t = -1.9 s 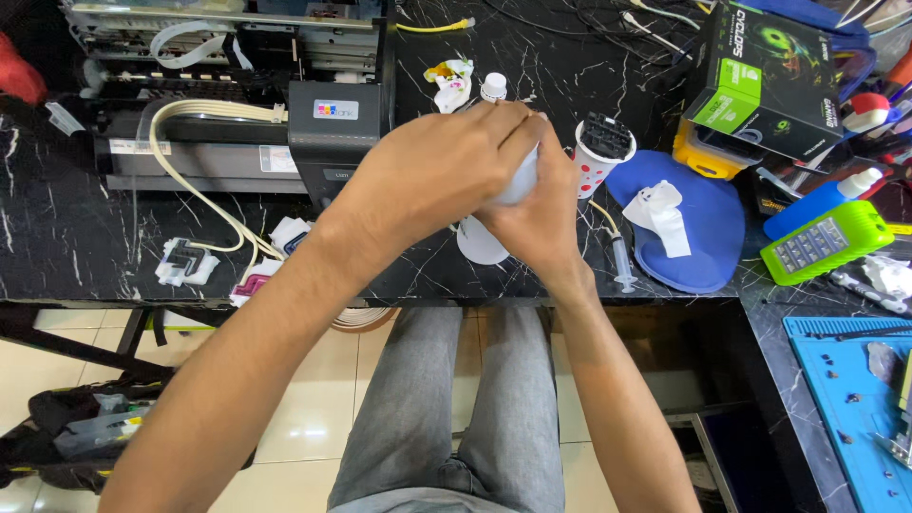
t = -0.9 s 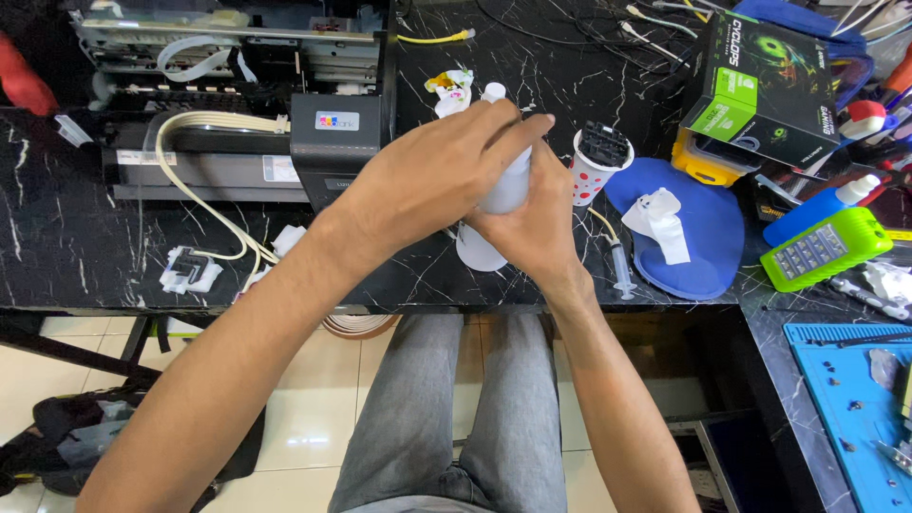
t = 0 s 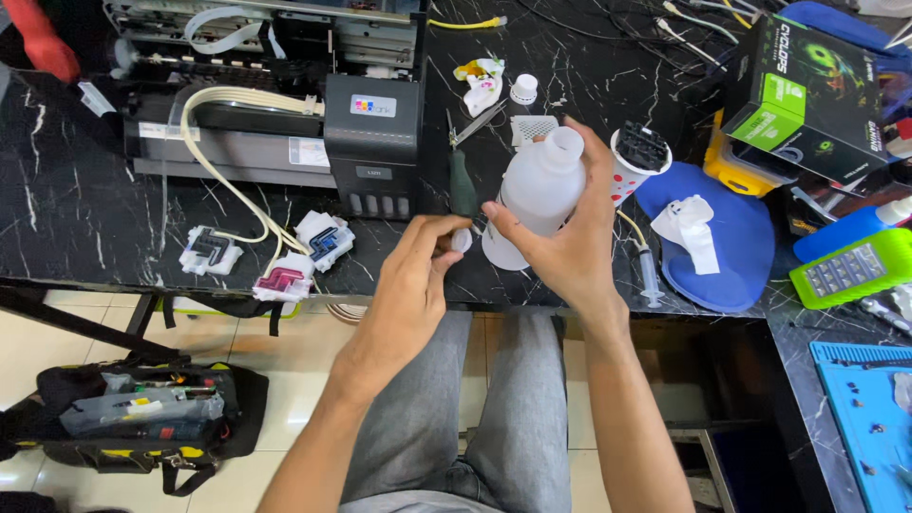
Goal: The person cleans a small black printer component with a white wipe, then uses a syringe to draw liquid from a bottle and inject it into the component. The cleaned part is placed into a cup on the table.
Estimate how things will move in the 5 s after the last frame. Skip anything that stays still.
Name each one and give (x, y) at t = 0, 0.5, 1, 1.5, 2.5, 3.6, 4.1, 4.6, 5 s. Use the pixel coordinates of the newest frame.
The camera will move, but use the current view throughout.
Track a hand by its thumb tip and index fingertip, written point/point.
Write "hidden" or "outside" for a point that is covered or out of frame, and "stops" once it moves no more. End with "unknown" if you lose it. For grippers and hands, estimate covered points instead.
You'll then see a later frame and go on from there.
translucent white plastic bottle: (537, 195) (535, 197) (537, 202) (537, 202) (537, 202) (546, 213) stops
small translucent bottle plug: (460, 239) (469, 249) (465, 262) (465, 262) (465, 262) hidden hidden hidden hidden
large syringe with yellow tube: (647, 275) (647, 275) (647, 275) (657, 279) (662, 111) (605, 112) stops
left hand: (447, 251)/(467, 223) (470, 261)/(467, 236) (460, 272)/(464, 236) (626, 321)/(627, 307) (630, 125)/(635, 90) (588, 140)/(593, 119) (586, 142)/(580, 128) stops
right hand: (490, 206)/(572, 125) (490, 224)/(580, 138) (507, 243)/(608, 166) (644, 276)/(663, 279) (693, 120)/(651, 99) (627, 95)/(625, 66) (625, 88)/(628, 69) (627, 77)/(626, 62) (637, 74)/(632, 63)

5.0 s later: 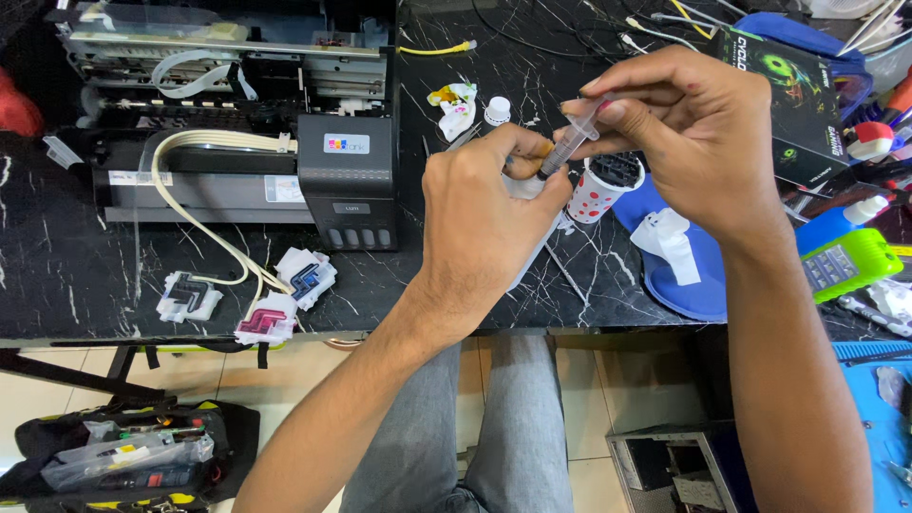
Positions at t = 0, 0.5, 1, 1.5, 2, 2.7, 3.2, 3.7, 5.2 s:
large syringe with yellow tube: (573, 138) (576, 134) (578, 130) (578, 127) (584, 125) (582, 122) (604, 105) (638, 83) (742, 157)
left hand: (559, 170)/(548, 157) (559, 172)/(548, 155) (559, 172)/(547, 157) (556, 170)/(547, 159) (557, 173)/(547, 156) (559, 169)/(552, 154) (569, 230)/(515, 141) (514, 274)/(467, 190) (452, 287)/(460, 273)
right hand: (601, 104)/(596, 95) (606, 90)/(600, 84) (614, 73)/(610, 66) (622, 53)/(618, 53) (638, 35)/(634, 33) (599, 119)/(598, 22) (585, 125)/(611, 43) (610, 100)/(637, 40) (738, 157)/(757, 138)

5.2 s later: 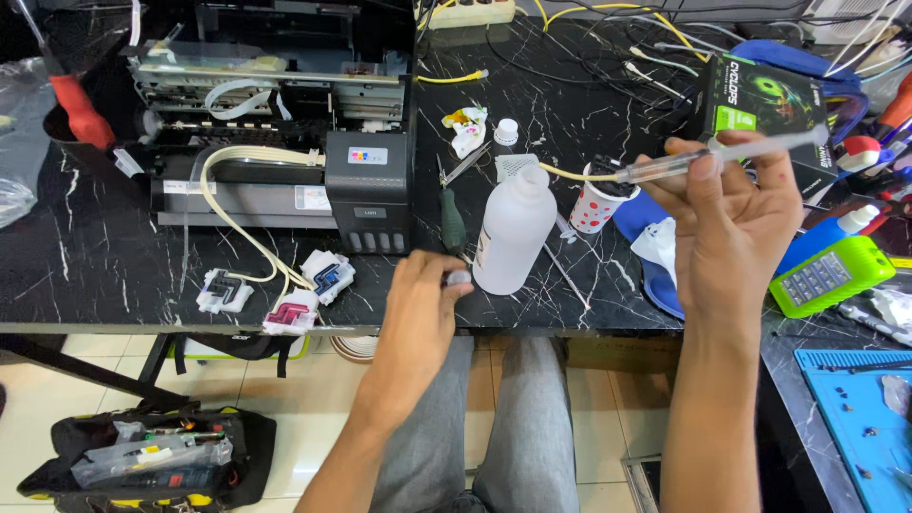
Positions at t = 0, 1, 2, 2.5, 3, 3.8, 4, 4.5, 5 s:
translucent white plastic bottle: (514, 231) (514, 231) (514, 231) (514, 231) (514, 231) (515, 210) (530, 129) (590, 52) (590, 74)
small translucent bottle plug: (457, 278) (547, 164) hidden hidden hidden (517, 163) (537, 62) (591, 4) (583, 35)
large syringe with yellow tube: (705, 158) (703, 201) (678, 197) (679, 196) (681, 195) (714, 207) (745, 178) (756, 76) (747, 82)
left hand: (458, 283)/(466, 271) (550, 173)/(543, 159) (551, 208)/(554, 168) (537, 195)/(555, 172) (537, 191)/(556, 173) (549, 237)/(507, 160) (565, 161)/(516, 63) (603, 82)/(581, 7) (602, 100)/(573, 41)
right hand: (703, 159)/(723, 144) (713, 197)/(708, 193) (687, 195)/(688, 191) (692, 193)/(685, 191) (693, 192)/(685, 192) (724, 206)/(720, 197) (754, 170)/(746, 170) (762, 67)/(761, 72) (752, 75)/(754, 82)

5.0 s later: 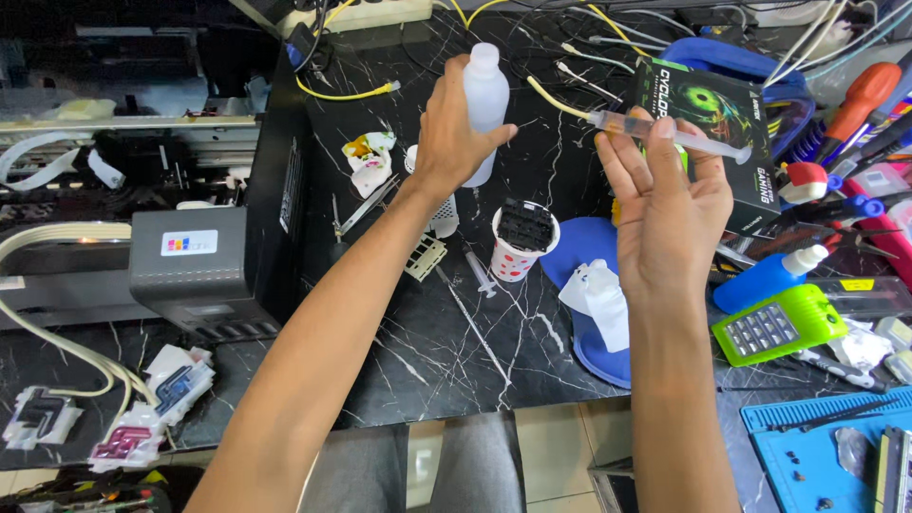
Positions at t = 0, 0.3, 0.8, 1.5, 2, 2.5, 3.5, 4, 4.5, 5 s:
white screw cap: hidden hidden (442, 35) (490, 54) (494, 55) (497, 56) (499, 58) stops
left hand: (513, 131)/(471, 61) (425, 158)/(432, 134) (470, 41)/(435, 19) (515, 55)/(497, 37) (522, 45)/(495, 56) (527, 55)/(502, 48) (521, 62)/(520, 27) (531, 54)/(527, 29) (539, 55)/(509, 48) (526, 57)/(521, 47)

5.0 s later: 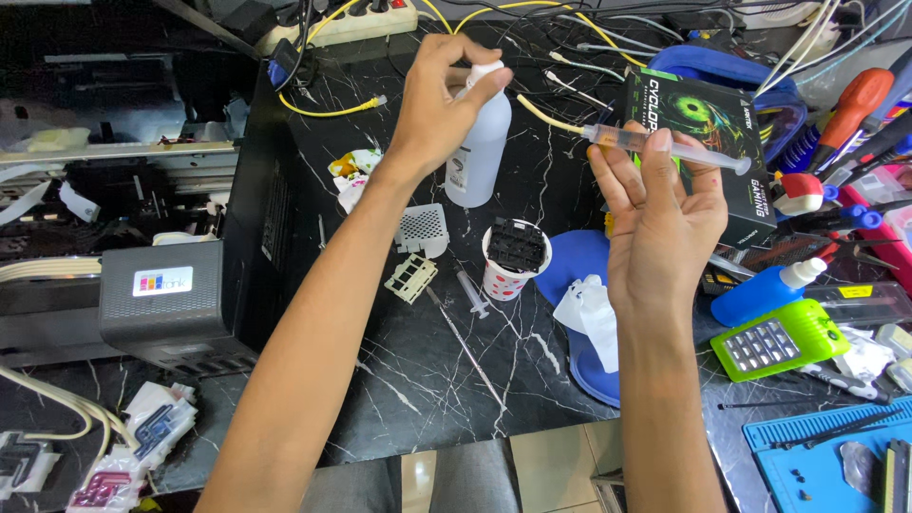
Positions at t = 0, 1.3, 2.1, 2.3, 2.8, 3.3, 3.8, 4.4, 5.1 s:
white screw cap: (484, 74) (479, 77) (482, 84) (485, 79) (486, 79) (490, 83) (488, 81) (493, 83) (493, 94)
large syringe with yellow tube: (658, 145) (657, 103) (683, 138) (678, 139) (673, 134) (675, 139) (682, 142) (690, 145) (719, 156)
left hand: (506, 73)/(500, 63) (490, 73)/(501, 45) (515, 76)/(507, 68) (459, 81)/(488, 66) (506, 78)/(493, 74) (531, 84)/(500, 83) (523, 78)/(489, 82) (509, 88)/(510, 87) (496, 93)/(508, 94)
right hand: (665, 139)/(668, 144) (661, 93)/(659, 94) (686, 132)/(700, 128) (681, 137)/(696, 134) (677, 129)/(691, 127) (680, 134)/(693, 132) (685, 136)/(698, 138) (687, 140)/(703, 141) (717, 146)/(738, 142)

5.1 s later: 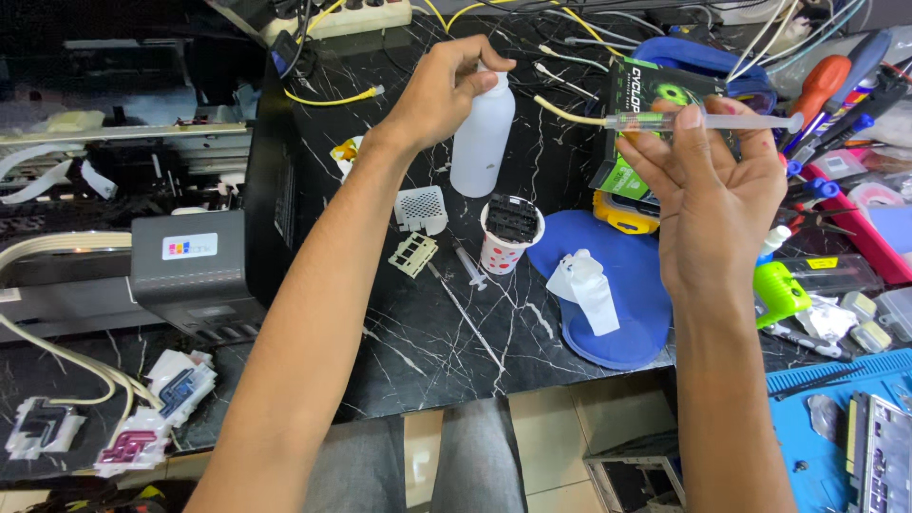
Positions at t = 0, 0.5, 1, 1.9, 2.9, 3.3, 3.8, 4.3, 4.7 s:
large syringe with yellow tube: (691, 123) (692, 134) (687, 130) (679, 173) (625, 179) (606, 176) (608, 179) (611, 181) (639, 218)
left hand: (492, 74)/(504, 75) (529, 75)/(498, 57) (518, 72)/(508, 71) (507, 83)/(526, 48) (512, 198)/(520, 187) (498, 200)/(508, 190) (502, 189)/(510, 184) (502, 195)/(507, 185) (522, 202)/(522, 180)
right hand: (689, 112)/(708, 110) (688, 126)/(705, 120) (684, 121)/(702, 115) (677, 168)/(674, 149) (619, 166)/(610, 173) (605, 157)/(562, 177) (537, 194)/(565, 158) (546, 181)/(573, 159) (600, 212)/(604, 201)

